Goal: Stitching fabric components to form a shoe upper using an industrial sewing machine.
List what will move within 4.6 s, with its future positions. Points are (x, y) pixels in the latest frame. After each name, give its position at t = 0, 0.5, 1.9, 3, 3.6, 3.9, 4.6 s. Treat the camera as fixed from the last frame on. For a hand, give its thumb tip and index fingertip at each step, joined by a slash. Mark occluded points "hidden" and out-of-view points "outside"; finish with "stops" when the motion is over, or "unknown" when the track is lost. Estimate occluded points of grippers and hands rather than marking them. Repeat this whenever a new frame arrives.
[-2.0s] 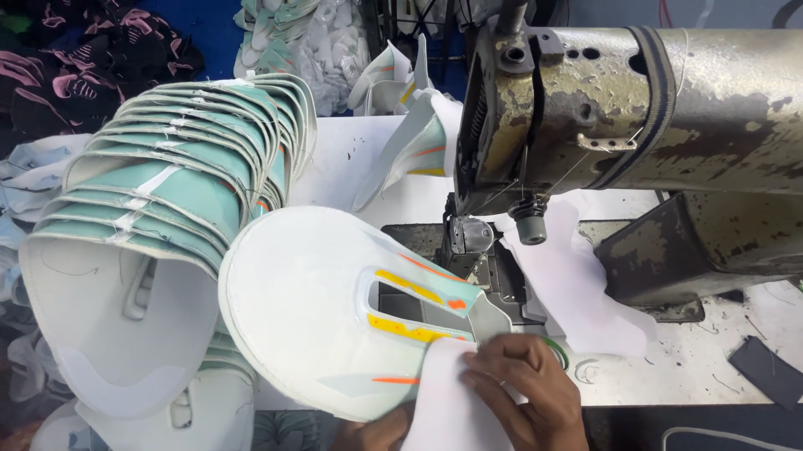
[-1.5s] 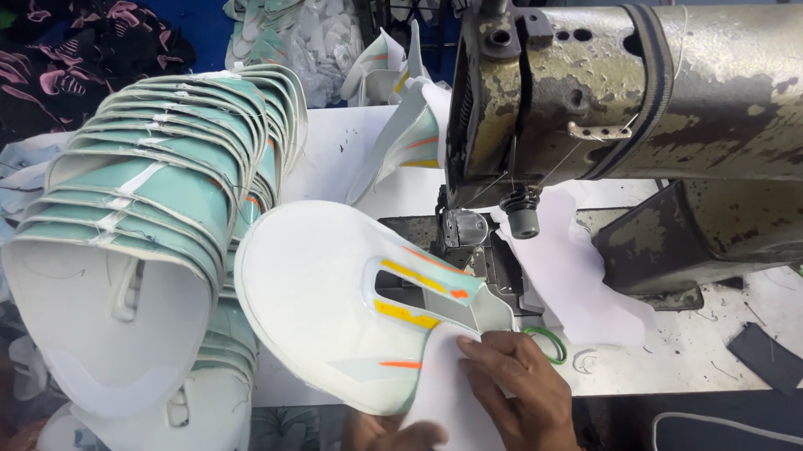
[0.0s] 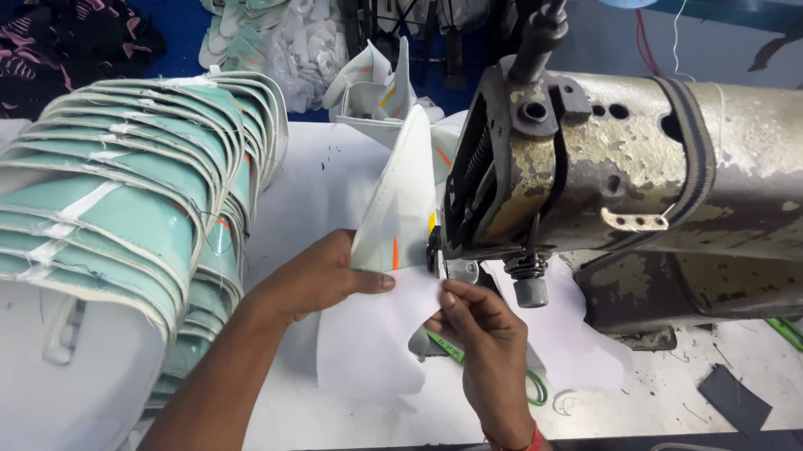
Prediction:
mint and white shoe upper: (399, 219) (407, 217) (363, 275) (479, 377) (433, 426) (445, 392) (365, 305)
white fabric lining piece: (374, 338) (369, 338) (429, 355) (422, 354) (427, 323) (408, 309) (429, 344)
left hand: (393, 287)/(392, 269) (392, 285)/(396, 264) (419, 315)/(409, 271) (398, 313)/(353, 257) (413, 391)/(429, 355) (438, 362)/(413, 300) (459, 392)/(463, 337)
right hand: (452, 299)/(444, 289) (434, 309)/(416, 333) (476, 342)/(465, 342) (507, 450)/(462, 353) (516, 372)/(498, 373) (491, 338)/(482, 386) (474, 360)/(460, 349)

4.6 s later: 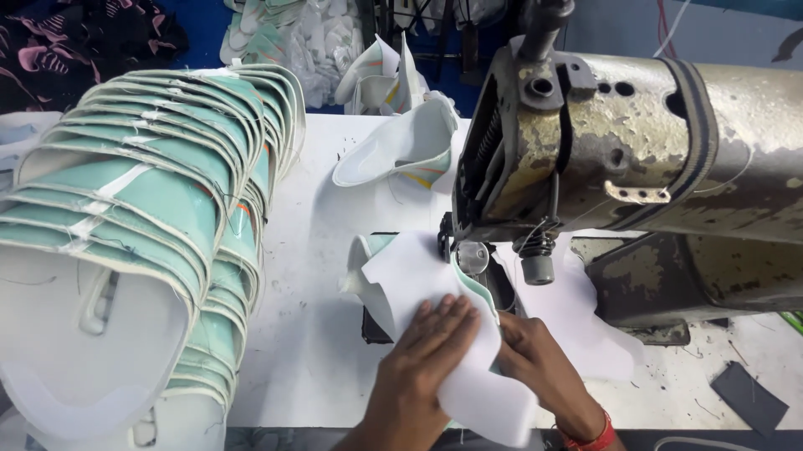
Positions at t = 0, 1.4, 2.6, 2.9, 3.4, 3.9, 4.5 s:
mint and white shoe upper: (376, 282) (367, 304) (336, 259) (344, 295) (368, 307) (351, 299) (366, 279)
white fabric lining piece: (439, 319) (415, 259) (412, 257) (412, 280) (419, 280) (408, 240) (417, 240)
left hand: (468, 364)/(472, 310) (400, 291)/(445, 279) (417, 308)/(446, 271) (443, 352)/(453, 309) (461, 357)/(460, 310) (422, 326)/(418, 271) (433, 321)/(453, 301)
right hand: (483, 336)/(469, 327) (403, 301)/(395, 288) (428, 313)/(415, 292) (454, 346)/(451, 318) (480, 325)/(479, 297) (433, 320)/(432, 290) (436, 339)/(432, 311)

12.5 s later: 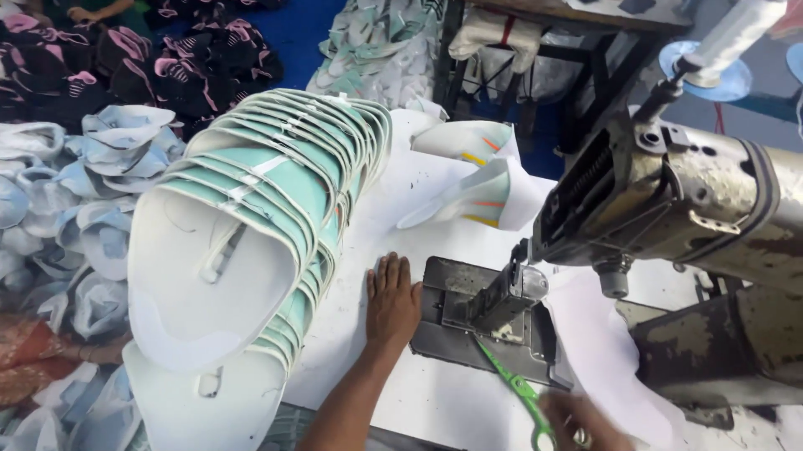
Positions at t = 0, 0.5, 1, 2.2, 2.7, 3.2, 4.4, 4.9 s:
mint and white shoe upper: (207, 276) (207, 276) (207, 276) (218, 277) (109, 304) (402, 355) (389, 320) (373, 316)
white fabric lining piece: (600, 351) (599, 343) (601, 346) (528, 395) (530, 415) (533, 443) (481, 450) (477, 415)
green-handled scissors: (521, 391) (583, 388) stops
left hand: (419, 284)/(404, 259) (418, 285)/(403, 259) (438, 318)/(437, 305) (207, 194)/(219, 187) (205, 270)/(178, 241) outside/(466, 446) (438, 409)/(435, 361) unknown
right hand: (551, 396)/(549, 393) (559, 362)/(579, 350) (600, 362)/(611, 362) (550, 433)/(547, 415) unknown

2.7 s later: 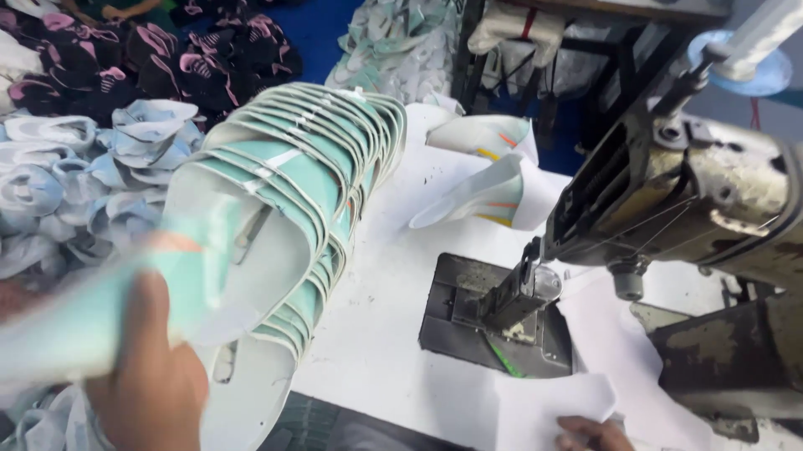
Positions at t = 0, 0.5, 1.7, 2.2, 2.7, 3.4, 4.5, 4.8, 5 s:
mint and white shoe upper: (125, 301) (412, 355) (401, 320) (383, 315) (384, 319) (395, 316) (482, 230) (483, 227) (491, 224)
white fabric lining piece: (547, 420) (548, 449) outside (485, 421) (496, 430) (486, 433) (437, 325) (433, 323) (430, 326)
left hand: (212, 270)/(187, 241) outside (446, 412)/(444, 363) unknown

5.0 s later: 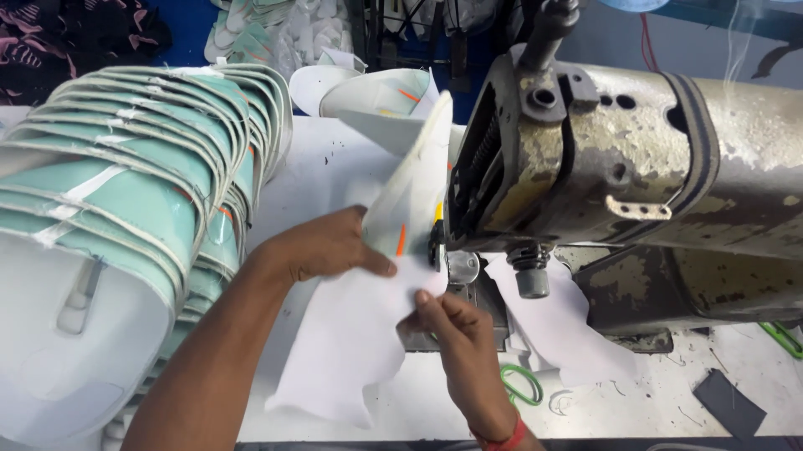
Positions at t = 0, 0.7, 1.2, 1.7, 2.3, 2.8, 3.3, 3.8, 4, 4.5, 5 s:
mint and white shoe upper: (412, 200) (369, 234) (357, 263) (370, 232) (464, 373) (485, 377) (438, 390) (458, 358) (467, 339) (472, 353) (471, 353)
white fabric lining piece: (351, 338) (404, 340) (432, 354) (438, 343) (414, 342) (423, 327) (403, 307) (417, 319) stops
left hand: (393, 274)/(395, 242) (399, 326)/(404, 281) (405, 312)/(410, 275) (410, 267)/(410, 234) (400, 311)/(344, 253) (482, 441)/(447, 345) (434, 358)/(420, 304) (427, 383)/(457, 330) (425, 383)/(459, 330) (425, 380)/(456, 330) (439, 380)/(462, 331)
right hand: (423, 298)/(408, 323) (448, 285)/(432, 305) (464, 326)/(454, 333) (456, 301)/(451, 310) (494, 428)/(445, 345) (536, 447)/(458, 352) (479, 342)/(452, 346) (478, 346)/(463, 355) (475, 349)/(461, 353) (483, 323)/(471, 312) (474, 341)/(456, 341)

